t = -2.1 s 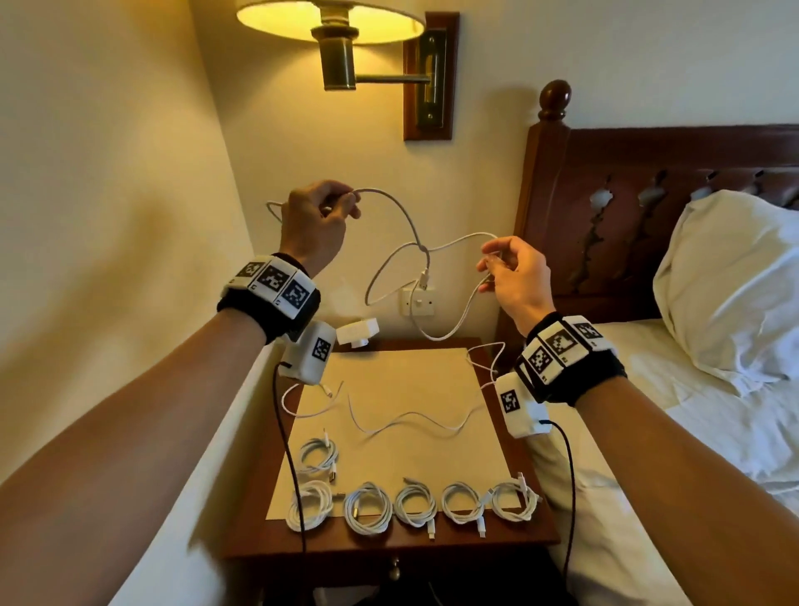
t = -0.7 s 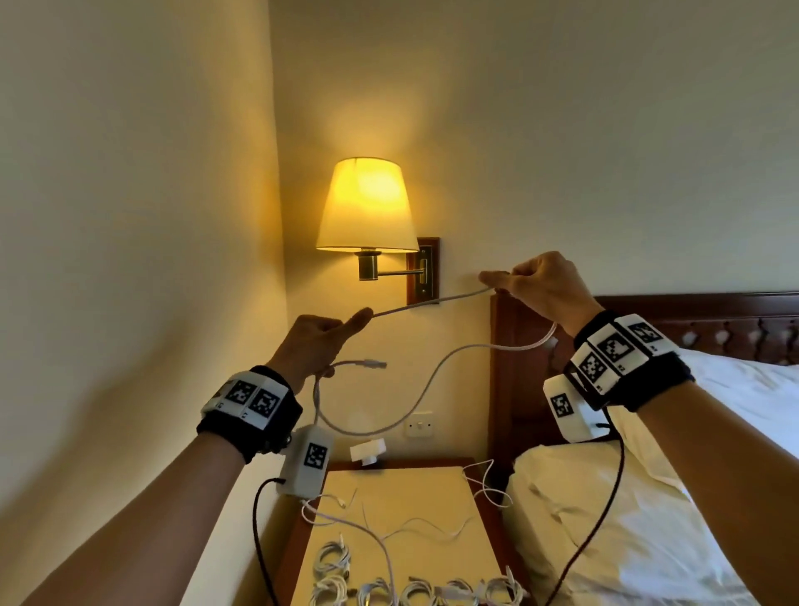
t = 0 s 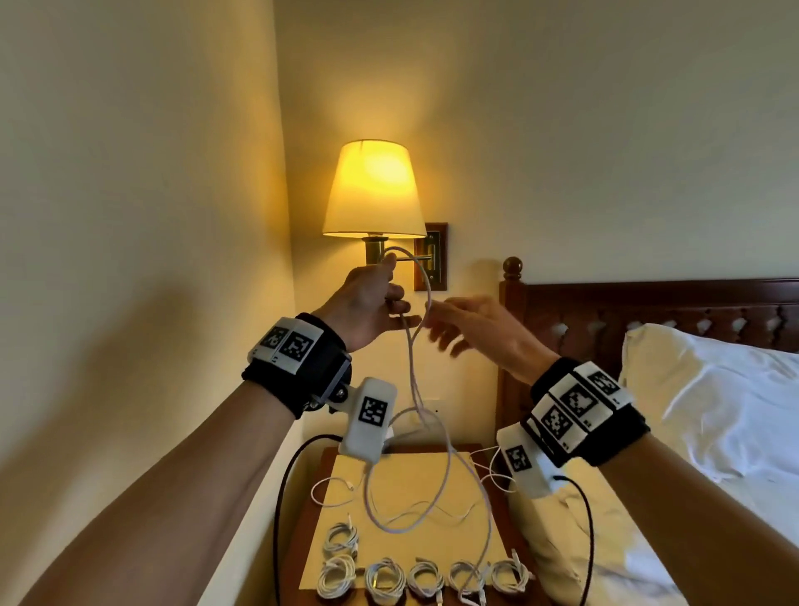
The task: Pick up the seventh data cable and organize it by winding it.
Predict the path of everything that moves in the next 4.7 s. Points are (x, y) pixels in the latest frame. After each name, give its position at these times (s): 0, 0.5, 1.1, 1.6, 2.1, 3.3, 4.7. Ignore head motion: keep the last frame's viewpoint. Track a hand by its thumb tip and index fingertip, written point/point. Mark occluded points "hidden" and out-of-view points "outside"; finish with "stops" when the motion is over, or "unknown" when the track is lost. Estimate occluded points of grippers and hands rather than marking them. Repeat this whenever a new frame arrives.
white data cable: (413, 335) (405, 298) (411, 311) (443, 337) (421, 336) (419, 331) (431, 337)
left hand: (398, 260)/(404, 275) (332, 281)/(327, 302) (357, 280)/(343, 313) (459, 354)/(440, 335) (395, 373)/(373, 308) (403, 328)/(401, 354) (430, 343)/(439, 364)
right hand: (433, 302)/(428, 316) (470, 320)/(475, 340) (464, 323)/(483, 345) (435, 339)/(434, 343) (465, 320)/(466, 340) (427, 340)/(442, 354) (434, 314)/(431, 310)

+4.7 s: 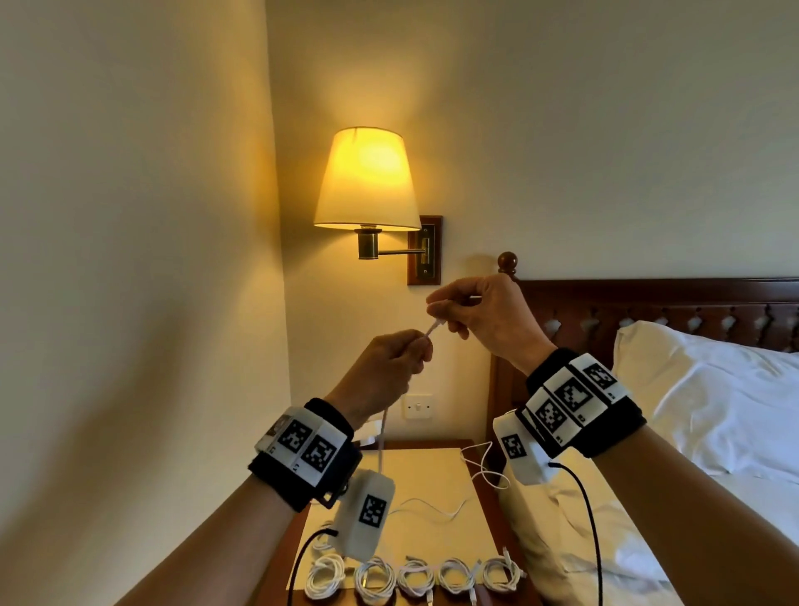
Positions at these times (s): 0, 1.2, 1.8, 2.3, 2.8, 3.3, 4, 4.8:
white data cable: (427, 334) (379, 320) (370, 313) (377, 307) (369, 305) (389, 354) (375, 337) (382, 327)
left hand: (426, 340)/(436, 363) (346, 310)/(353, 337) (297, 316)/(310, 335) (360, 307)/(375, 327) (327, 303)/(338, 322) (365, 367)/(376, 357) (339, 347)/(339, 312) (338, 350)/(345, 367)
right hand: (431, 310)/(428, 305) (403, 306)/(408, 336) (426, 307)/(439, 339) (390, 290)/(403, 325) (404, 305)/(418, 338) (410, 321)/(404, 336) (410, 325)/(415, 357) (443, 314)/(438, 332)

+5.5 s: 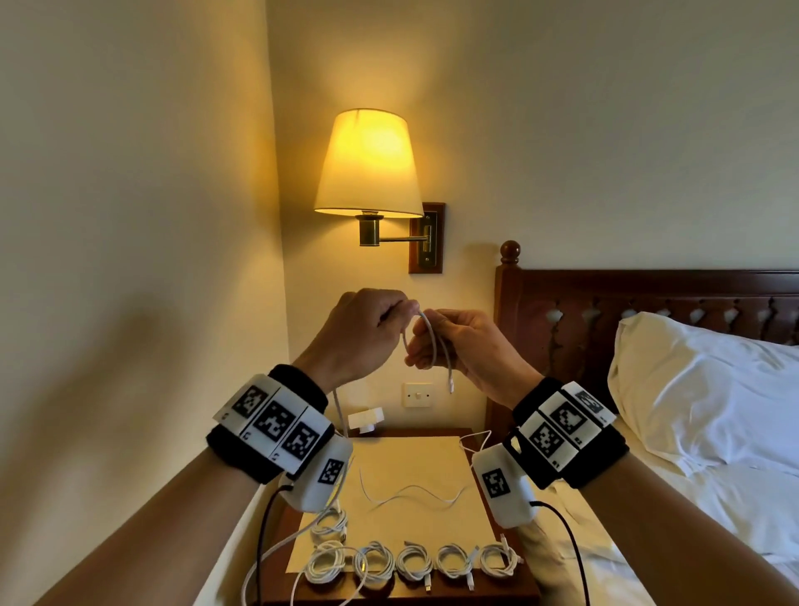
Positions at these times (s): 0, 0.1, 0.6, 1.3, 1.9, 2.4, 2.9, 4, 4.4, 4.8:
white data cable: (424, 325) (426, 326) (414, 341) (433, 346) (404, 355) (442, 317) (418, 335) (449, 334) (441, 346) (427, 342)
left hand: (416, 304)/(407, 337) (414, 294)/(409, 326) (389, 328)/(385, 362) (427, 325)/(409, 360) (406, 309)/(384, 345) (403, 410)/(382, 443) (407, 302)/(394, 321) (445, 377)/(419, 409) (432, 325)/(400, 339) (394, 318)/(375, 352)
right hand: (430, 311)/(409, 331) (430, 310)/(407, 332) (435, 311)/(424, 321) (425, 314)/(409, 334) (425, 313)/(412, 330) (473, 266)/(457, 277) (418, 305)/(398, 332) (436, 298)/(429, 320) (428, 319)/(419, 345) (450, 302)/(438, 316)

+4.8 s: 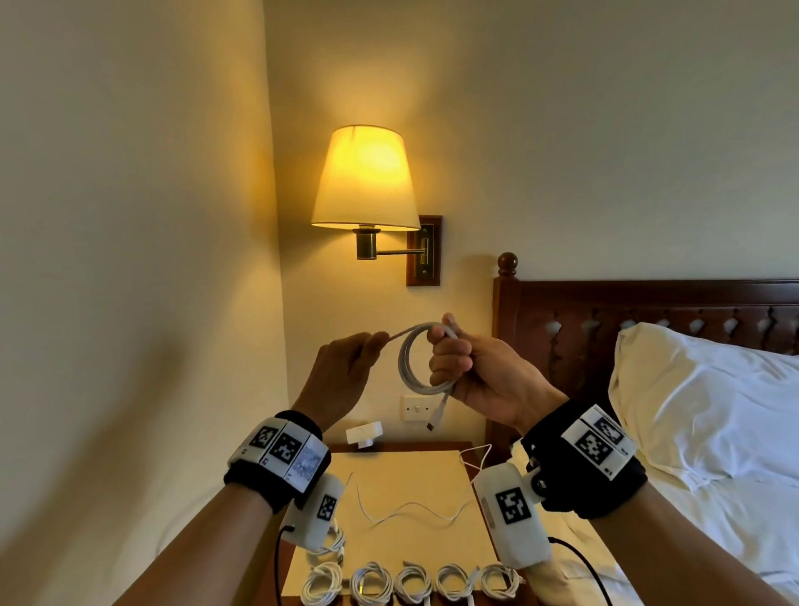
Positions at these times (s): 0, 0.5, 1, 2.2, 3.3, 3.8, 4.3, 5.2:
white data cable: (422, 359) (447, 351) (433, 367) (423, 371) (413, 371) (417, 365) (440, 343) (440, 373)
left hand: (389, 335)/(370, 368) (454, 426)/(433, 454) (425, 340)/(422, 322) (407, 336)/(410, 361) (396, 331)/(400, 366) (398, 335)/(410, 370) (353, 421)/(360, 433) (436, 355)/(431, 376)
right hand: (444, 318)/(432, 333) (437, 314)/(426, 338) (425, 332)/(411, 358) (450, 346)/(450, 356) (428, 359)/(422, 378) (447, 340)/(428, 359) (474, 323)/(456, 338) (450, 346)/(436, 368)

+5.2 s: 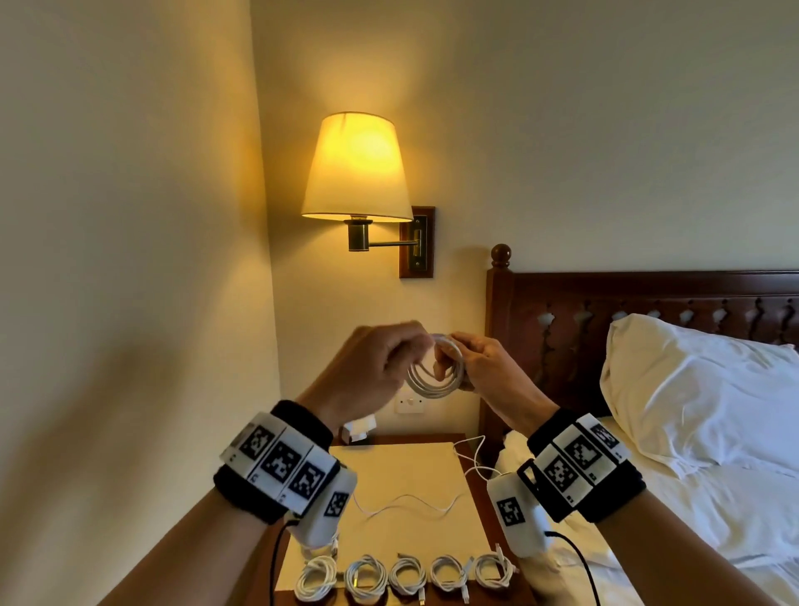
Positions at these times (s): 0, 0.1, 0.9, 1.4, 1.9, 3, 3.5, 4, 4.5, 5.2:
white data cable: (434, 366) (430, 365) (422, 361) (427, 353) (419, 352) (415, 351) (399, 333) (407, 341) (413, 344) (419, 351)
left hand: (431, 348)/(425, 370) (409, 323)/(399, 348) (369, 333)/(376, 340) (375, 319)/(380, 317) (404, 325)/(419, 351) (394, 304)/(408, 328) (365, 302)/(385, 330) (372, 312)/(395, 338) (380, 321)/(400, 349) (391, 324)/(409, 356)
right hand: (444, 338)/(431, 361) (447, 335)/(432, 358) (441, 325)/(427, 352) (452, 318)/(436, 342) (441, 318)/(424, 342) (415, 310)/(409, 331) (439, 352)/(421, 331) (443, 352)/(433, 353) (434, 341)/(434, 327) (428, 322)/(435, 318)

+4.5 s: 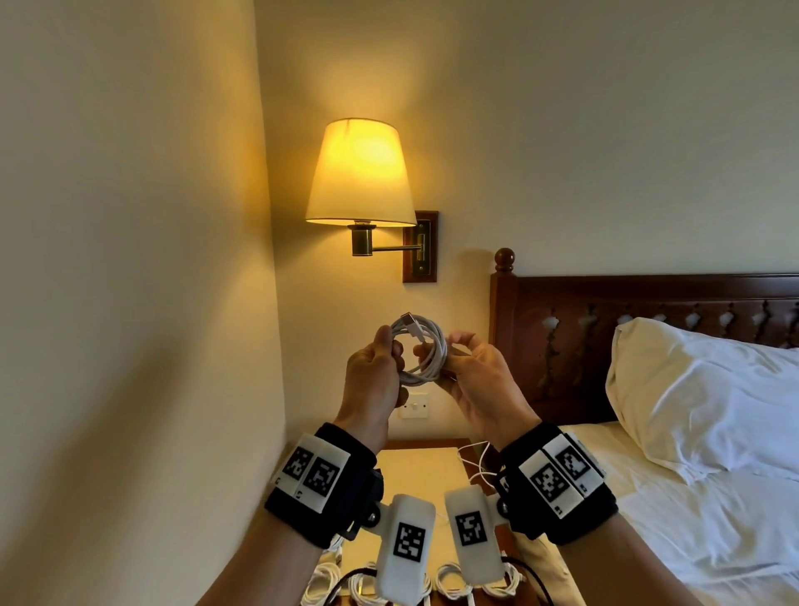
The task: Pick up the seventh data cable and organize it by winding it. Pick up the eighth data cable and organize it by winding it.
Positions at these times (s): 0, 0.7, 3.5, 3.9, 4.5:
white data cable: (417, 349) (424, 357) (478, 532) stops
thin white data cable: (479, 465) (479, 465) hidden hidden (418, 215)
right hand: (439, 347)/(439, 333) (432, 328)/(439, 323) unknown

